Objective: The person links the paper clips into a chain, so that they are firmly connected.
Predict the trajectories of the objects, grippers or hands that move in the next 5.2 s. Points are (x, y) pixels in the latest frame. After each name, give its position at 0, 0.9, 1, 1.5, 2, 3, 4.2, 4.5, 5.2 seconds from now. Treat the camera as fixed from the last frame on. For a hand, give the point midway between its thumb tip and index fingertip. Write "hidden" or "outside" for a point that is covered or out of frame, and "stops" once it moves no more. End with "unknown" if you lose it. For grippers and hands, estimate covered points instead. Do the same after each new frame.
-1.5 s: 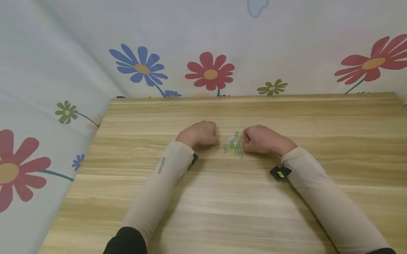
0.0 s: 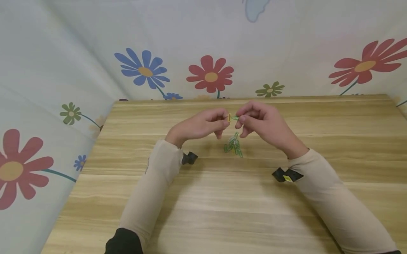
yellow paper clip: (230, 117) (233, 111) (234, 110) (248, 117) (243, 131) (231, 118) (224, 113) hidden hidden
green paper clip: (236, 118) (239, 118) (240, 117) (252, 112) (249, 128) (238, 111) (231, 104) (232, 105) (234, 109)
green paper clip: hidden hidden hidden hidden hidden hidden (234, 136) (238, 130) (246, 131)
left hand: (222, 125) (228, 117) (229, 116) (230, 113) (246, 126) (227, 118) (220, 111) (221, 112) (223, 116)
right hand: (234, 119) (237, 119) (239, 118) (251, 110) (248, 124) (247, 110) (232, 132) (237, 130) (244, 132)

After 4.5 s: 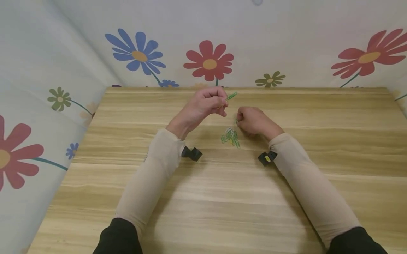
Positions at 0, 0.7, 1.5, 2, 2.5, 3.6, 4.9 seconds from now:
green paper clip: (232, 96) (234, 100) (233, 100) (233, 99) (233, 99) (235, 105) (225, 100)
green paper clip: (237, 121) (244, 123) (243, 97) (240, 97) (239, 97) (243, 100) (231, 93)
right hand: (235, 122) (242, 124) (239, 100) (237, 97) (237, 98) (243, 98) (240, 101)

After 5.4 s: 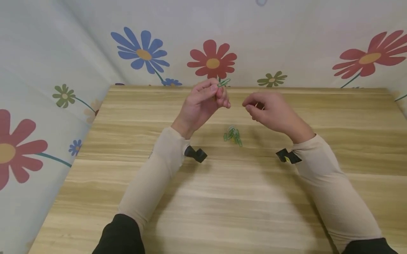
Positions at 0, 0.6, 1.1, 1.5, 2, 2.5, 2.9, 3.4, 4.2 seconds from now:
green paper clip: (225, 82) (218, 77) (221, 76) (224, 78) (225, 79) (222, 78) (225, 79) (221, 78) (221, 78)
white paper clip: hidden (232, 126) (241, 125) (244, 129) (245, 134) (249, 130) (249, 132) (252, 129) (256, 124)
right hand: (240, 108) (230, 122) (238, 123) (242, 127) (244, 132) (248, 127) (250, 130) (251, 126) (251, 121)

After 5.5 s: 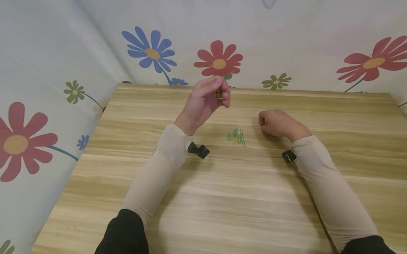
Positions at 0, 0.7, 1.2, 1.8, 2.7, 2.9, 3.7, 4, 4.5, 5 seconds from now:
green paper clip: hidden (222, 89) hidden hidden (243, 114) (245, 125) hidden hidden hidden hidden
green paper clip: hidden (232, 78) (241, 87) (251, 102) (255, 107) (251, 116) (225, 107) (222, 103) stops
white paper clip: (260, 128) (259, 131) (264, 101) (262, 98) (267, 106) (263, 111) (243, 93) (238, 88) (238, 87) (236, 86)
right hand: (257, 127) (258, 133) (260, 106) (259, 102) (270, 100) (266, 104) (250, 104) (238, 119) (235, 127) (242, 130)

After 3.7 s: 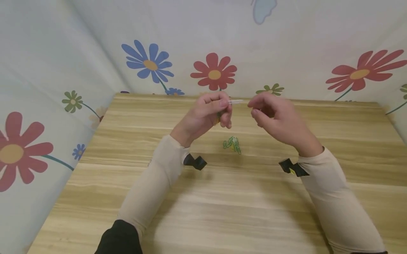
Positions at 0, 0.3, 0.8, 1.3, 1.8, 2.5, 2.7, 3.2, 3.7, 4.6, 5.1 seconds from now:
green paper clip: (220, 115) (217, 110) (217, 112) (216, 109) (220, 113) hidden hidden hidden hidden (245, 132) hidden
white paper clip: (237, 102) (232, 97) (232, 96) (230, 95) (235, 101) (249, 114) (253, 112) (254, 115) (257, 121) (248, 122) hidden
green paper clip: hidden hidden (234, 136) (240, 137) (244, 119) (256, 112) (258, 115) (260, 115) (261, 116) (256, 114) (235, 90)
left hand: (221, 109) (219, 105) (218, 103) (217, 102) (224, 107) (240, 119) (241, 117) (243, 122) (246, 127) (247, 120) (225, 99)
right hand: (244, 112) (233, 126) (230, 135) (238, 137) (245, 119) (261, 114) (262, 114) (262, 113) (261, 113) (257, 113) (240, 126)

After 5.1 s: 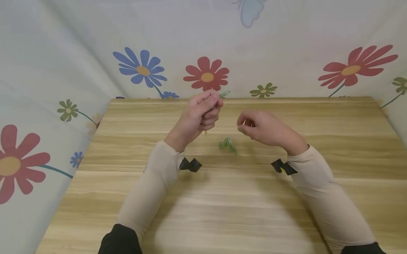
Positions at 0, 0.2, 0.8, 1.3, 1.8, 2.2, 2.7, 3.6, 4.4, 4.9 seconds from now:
yellow paper clip: (205, 132) (202, 130) (202, 128) (203, 129) hidden hidden hidden hidden (215, 139) (207, 135)
green paper clip: (225, 94) (222, 91) (221, 91) (224, 95) (228, 98) (233, 105) (239, 112) (238, 110) hidden hidden
green paper clip: hidden (233, 148) (237, 145) (235, 147) (236, 147) (250, 115) (248, 105) (247, 109) (241, 116) (238, 108)
left hand: (214, 103) (212, 100) (213, 102) (215, 105) (218, 107) (224, 112) (228, 118) (228, 116) (232, 120) (229, 115)
right hand: (233, 128) (232, 145) (237, 147) (238, 149) (239, 147) (247, 118) (247, 107) (248, 111) (241, 115) (238, 108)

